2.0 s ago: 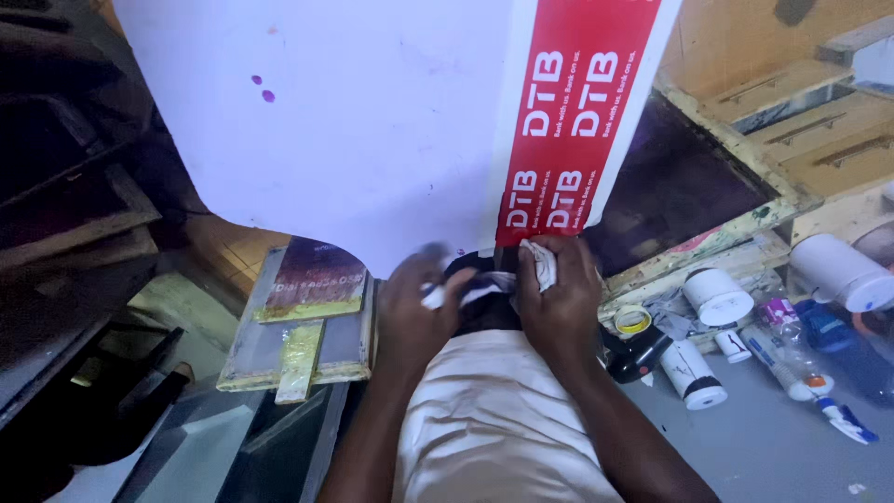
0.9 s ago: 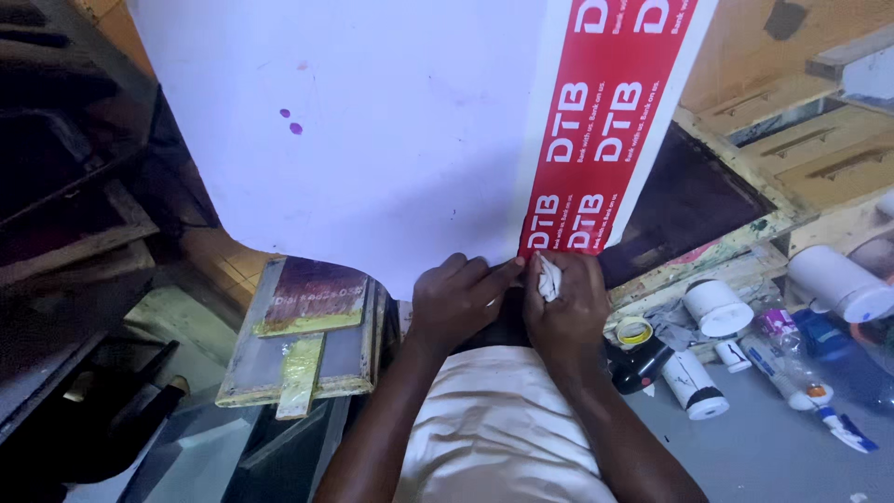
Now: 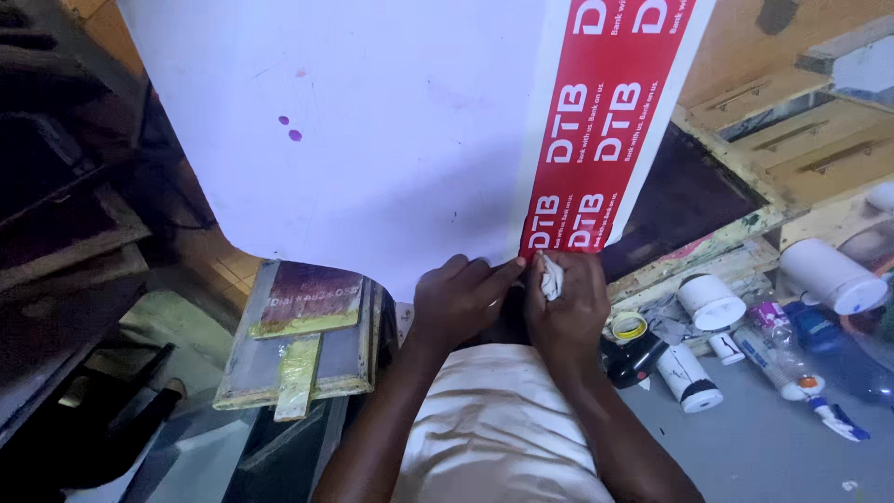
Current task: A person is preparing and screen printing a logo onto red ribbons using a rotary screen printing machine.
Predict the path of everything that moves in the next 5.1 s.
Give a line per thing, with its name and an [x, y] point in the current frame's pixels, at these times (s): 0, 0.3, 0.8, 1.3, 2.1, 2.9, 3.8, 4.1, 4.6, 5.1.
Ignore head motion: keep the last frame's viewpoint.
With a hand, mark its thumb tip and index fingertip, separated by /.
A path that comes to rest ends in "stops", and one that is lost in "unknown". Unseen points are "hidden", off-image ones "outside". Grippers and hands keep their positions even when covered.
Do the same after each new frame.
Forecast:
right hand: [536, 257]/[545, 263] [539, 256]/[545, 266] [550, 270]/[563, 269] [543, 256]/[553, 264] [552, 257]/[558, 266] [550, 256]/[557, 264] [547, 255]/[555, 264] [548, 262]/[557, 272] [548, 256]/[554, 267] [546, 252]/[555, 262]

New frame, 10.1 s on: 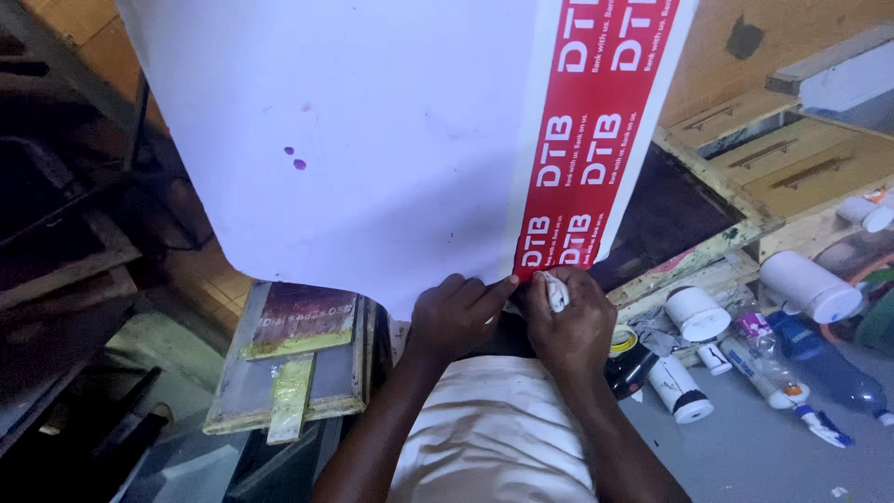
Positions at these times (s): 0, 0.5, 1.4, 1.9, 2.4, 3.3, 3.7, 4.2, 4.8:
white stained cloth rag: [556, 293] [557, 293] [623, 378] outside outside outside [709, 420] [666, 351] [616, 296]
left hand: [500, 289]/[513, 278] [499, 290]/[514, 279] [457, 373]/[463, 353] outside/[488, 498] outside outside [522, 425]/[519, 382] [516, 358]/[518, 344] [530, 349]/[525, 341]
right hand: [538, 270]/[545, 278] [541, 271]/[547, 279] [619, 341]/[624, 326] outside outside [685, 499]/[692, 482] [711, 402]/[707, 381] [675, 332]/[677, 323] [614, 283]/[625, 265]

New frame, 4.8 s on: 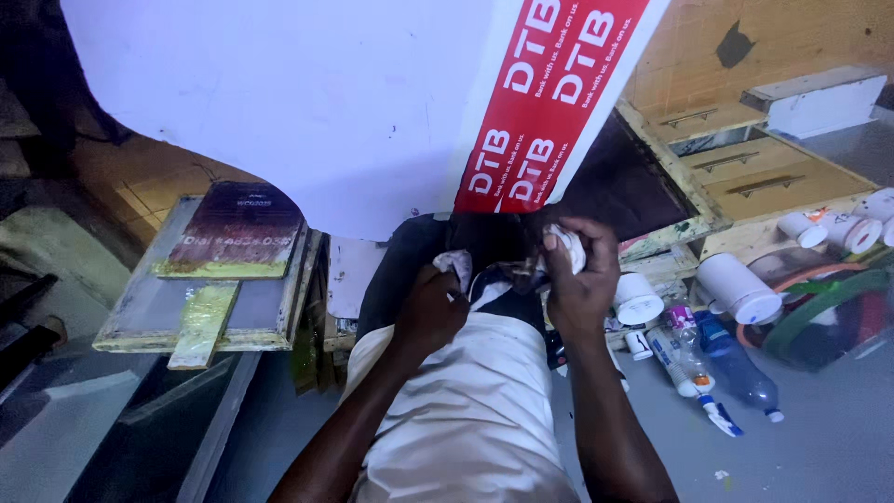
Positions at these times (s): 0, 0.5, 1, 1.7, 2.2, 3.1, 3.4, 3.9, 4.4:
white stained cloth rag: [559, 254] [540, 254] [550, 268] [549, 266] [557, 268] [567, 248] [562, 238] [543, 231] [542, 227]
left hand: [463, 301]/[460, 293] [529, 252]/[528, 242] [538, 264]/[535, 222] [489, 255]/[485, 210] [516, 221]/[523, 218] [495, 237]/[495, 231] [507, 223]/[516, 220] [514, 209]/[511, 222] [513, 207]/[506, 216]
right hand: [558, 235]/[573, 219] [539, 226]/[540, 212] [541, 235]/[540, 222] [537, 242]/[530, 232] [539, 254]/[538, 234] [561, 226]/[569, 220] [548, 218]/[557, 212] [527, 206]/[532, 202] [527, 202]/[525, 203]

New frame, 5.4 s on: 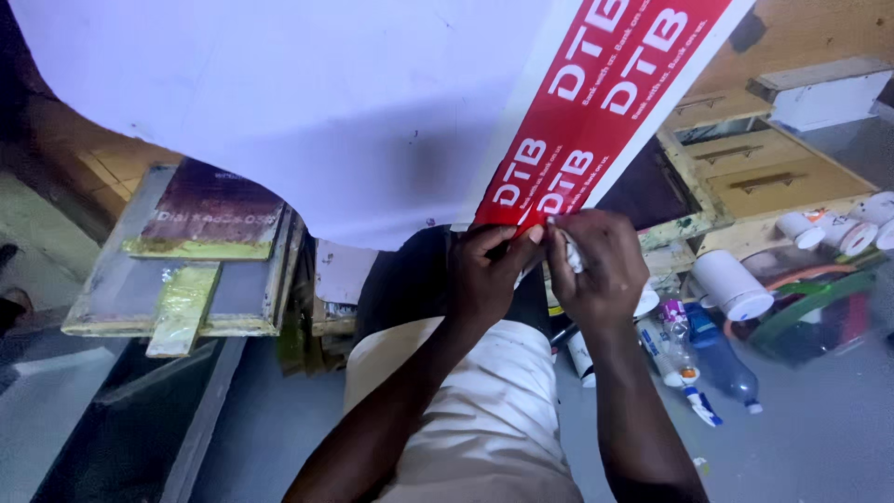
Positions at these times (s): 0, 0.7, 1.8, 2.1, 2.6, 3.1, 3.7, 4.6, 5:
right hand: [551, 228]/[551, 228] [566, 238]/[565, 232] [547, 236]/[545, 234] [565, 237]/[564, 233] [565, 235]/[564, 233] [549, 227]/[551, 226] [536, 223]/[537, 223] [555, 258]/[565, 240] [549, 234]/[559, 229]

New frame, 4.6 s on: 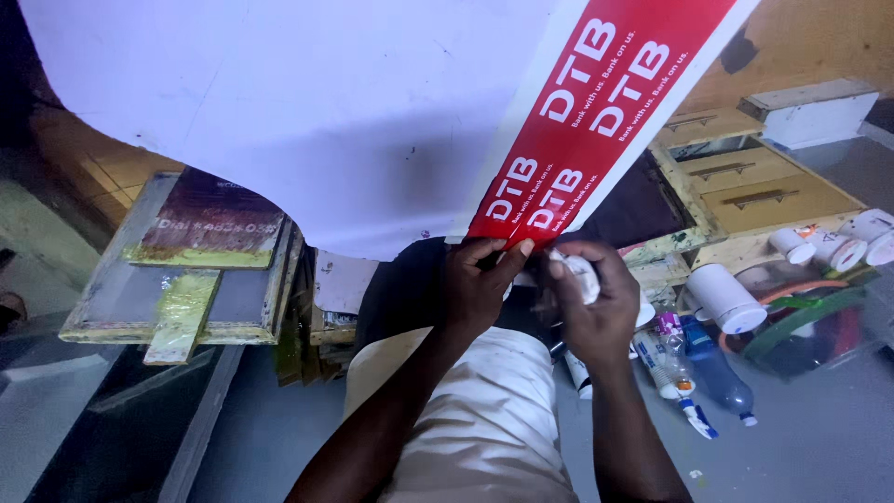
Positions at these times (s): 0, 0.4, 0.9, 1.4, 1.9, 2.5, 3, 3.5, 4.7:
white stained cloth rag: [580, 277] [567, 269] [556, 262] [558, 262] [552, 258] [554, 263] [552, 258] [564, 265] [565, 262]
right hand: [552, 269]/[562, 251] [546, 246]/[556, 241] [548, 236]/[551, 237] [543, 235]/[548, 239] [535, 234]/[540, 237] [540, 235]/[545, 236] [536, 233]/[542, 239] [549, 238]/[555, 240] [548, 235]/[553, 239]

